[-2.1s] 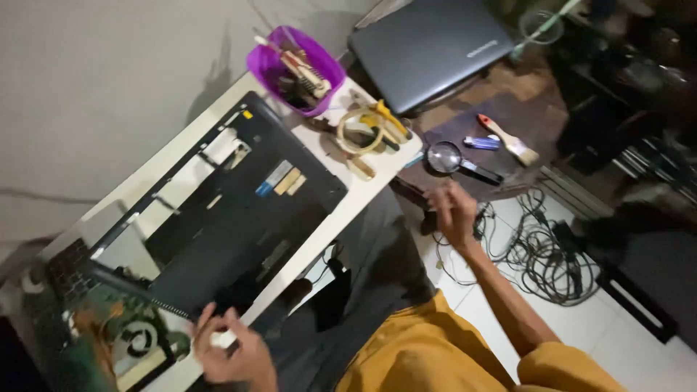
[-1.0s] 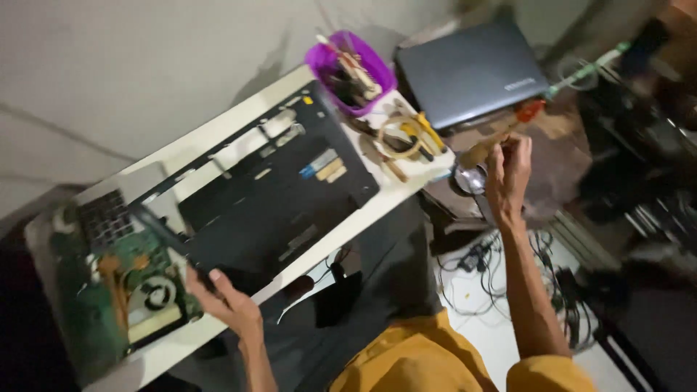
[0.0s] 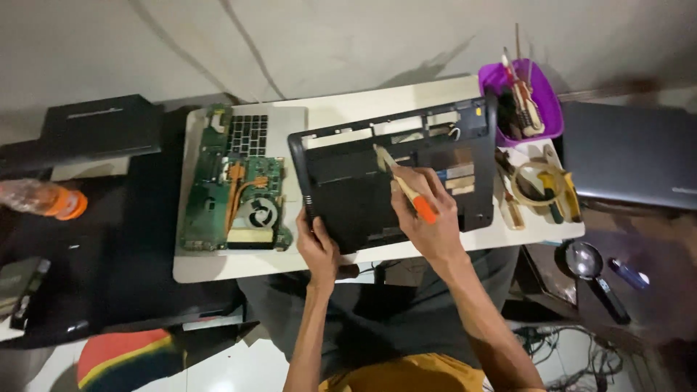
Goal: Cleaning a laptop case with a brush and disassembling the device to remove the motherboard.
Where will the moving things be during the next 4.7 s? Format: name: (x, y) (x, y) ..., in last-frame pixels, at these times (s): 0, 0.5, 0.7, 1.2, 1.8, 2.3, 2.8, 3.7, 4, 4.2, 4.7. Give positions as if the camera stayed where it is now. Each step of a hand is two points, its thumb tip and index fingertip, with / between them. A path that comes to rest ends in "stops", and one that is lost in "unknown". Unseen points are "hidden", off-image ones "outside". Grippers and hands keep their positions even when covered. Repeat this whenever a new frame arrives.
paintbrush with orange-tipped handle: (405, 186) (346, 169) (321, 158) (333, 175) (339, 202) (385, 199) (373, 235) (515, 167) (483, 160) (532, 122) (518, 104)
black laptop bottom case: (395, 176) (398, 173) (397, 173) (399, 171) (402, 174) (403, 174) (393, 173) (381, 174) (379, 172) (387, 172) (387, 175)
left hand: (313, 219)/(309, 203) (316, 220)/(313, 203) (316, 220)/(312, 203) (313, 220)/(311, 203) (281, 233)/(313, 205) (307, 215)/(321, 215) (316, 214)/(317, 218) (323, 210)/(310, 213) (327, 215)/(310, 214) stops
right hand: (397, 185)/(387, 173) (340, 177)/(330, 165) (322, 165)/(310, 158) (332, 181)/(324, 174) (330, 206)/(326, 195) (376, 202)/(374, 195) (370, 239)/(355, 231) (497, 160)/(495, 149) (468, 163)/(462, 150) (513, 129)/(515, 111) (499, 107)/(487, 99)

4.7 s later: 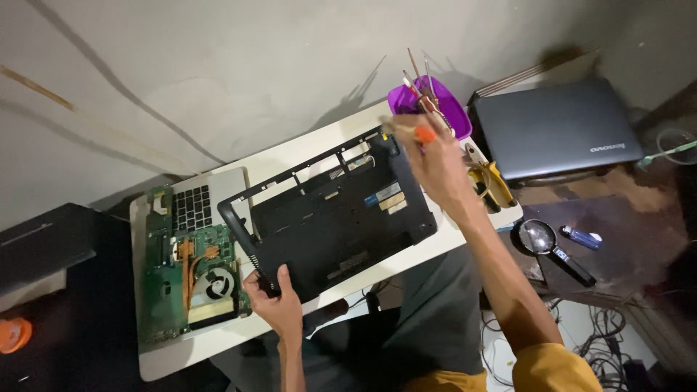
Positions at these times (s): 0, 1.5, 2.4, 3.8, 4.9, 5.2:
paintbrush with orange-tipped handle: (408, 130) (373, 143) (266, 207) (371, 205) (425, 159) (394, 184)
right hand: (397, 134)/(386, 128) (366, 151)/(357, 137) (259, 212)/(248, 204) (361, 204)/(353, 198) (409, 159)/(408, 158) (380, 188)/(376, 182)

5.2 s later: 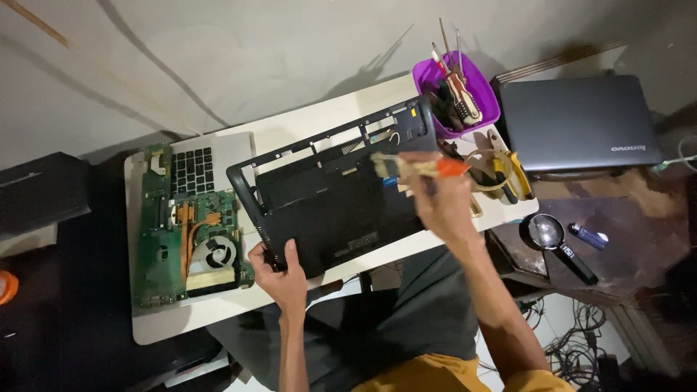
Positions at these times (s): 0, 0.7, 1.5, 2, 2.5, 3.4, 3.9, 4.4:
paintbrush with orange-tipped handle: (419, 167) (441, 173) (305, 287) (340, 286) (376, 265) (371, 266) (346, 283) (470, 242)
black laptop bottom case: (338, 187) (340, 184) (353, 177) (347, 177) (342, 177) (338, 177) (336, 173) (333, 174)
left hand: (287, 238)/(275, 244) (272, 241)/(271, 241) (221, 268)/(272, 227) (268, 238)/(272, 227) (279, 232)/(277, 221) (277, 232)/(273, 219) stops
right hand: (405, 170)/(400, 163) (428, 172)/(423, 175) (313, 291)/(305, 289) (328, 288)/(320, 278) (371, 268)/(366, 259) (361, 267)/(357, 262) (341, 286)/(330, 272) (458, 235)/(455, 222)

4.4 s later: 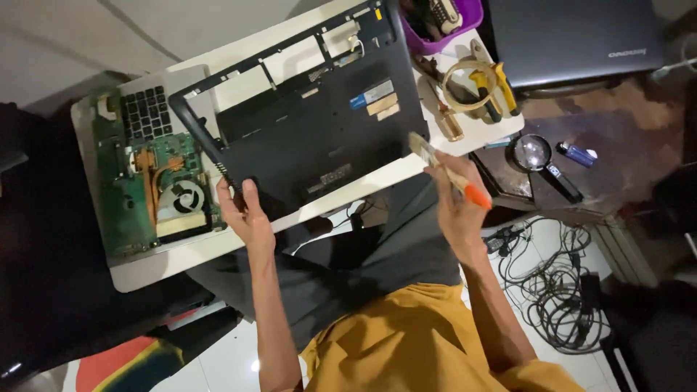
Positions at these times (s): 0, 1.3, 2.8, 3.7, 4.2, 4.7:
paintbrush with orange-tipped handle: (451, 174) (344, 207) (334, 206) (382, 197) (386, 197) (335, 229)
left hand: (245, 181)/(239, 169) (237, 191)/(238, 171) (233, 192)/(236, 172) stops
right hand: (439, 167)/(435, 153) (329, 207)/(324, 205) (327, 210)/(321, 205) (377, 200)/(367, 193) (382, 195)/(371, 186) (322, 237)/(321, 232)

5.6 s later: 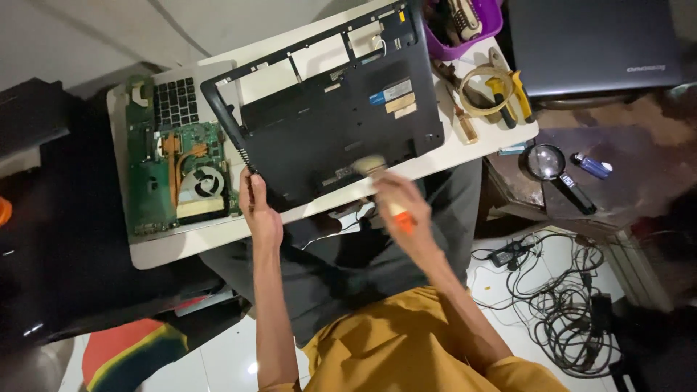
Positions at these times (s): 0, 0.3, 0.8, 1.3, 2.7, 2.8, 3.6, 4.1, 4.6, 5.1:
paintbrush with orange-tipped handle: (388, 197) (368, 201) (400, 192) (377, 195) (393, 184) (359, 197) (431, 178) (418, 180) (419, 186) (418, 177)
right hand: (376, 197)/(372, 193) (353, 202)/(348, 197) (390, 185)/(383, 176) (368, 188)/(358, 178) (376, 193)/(368, 181) (346, 207)/(336, 196) (419, 165)/(416, 150) (408, 175)/(403, 162) (406, 176)/(402, 159) (408, 170)/(404, 156)

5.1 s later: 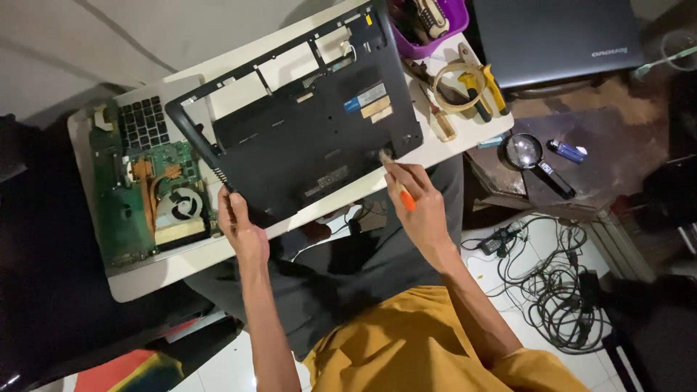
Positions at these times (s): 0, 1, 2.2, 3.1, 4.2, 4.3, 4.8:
paintbrush with orange-tipped handle: (397, 182) (380, 201) (332, 210) (323, 209) (305, 161) (276, 181) (603, 137)
black laptop bottom case: (298, 114) (304, 117) (310, 117) (312, 126) (313, 129) (314, 128) (304, 138)
left hand: (233, 196)/(234, 177) (230, 198)/(236, 180) (235, 196)/(236, 176) (243, 198)/(243, 185) (241, 203)/(256, 197) (244, 202)/(259, 197) (230, 215)/(225, 196)
right hand: (387, 176)/(382, 161) (366, 192)/(360, 182) (319, 211)/(314, 203) (306, 211)/(303, 204) (282, 165)/(285, 138) (259, 185)/(248, 168) (612, 123)/(591, 129)

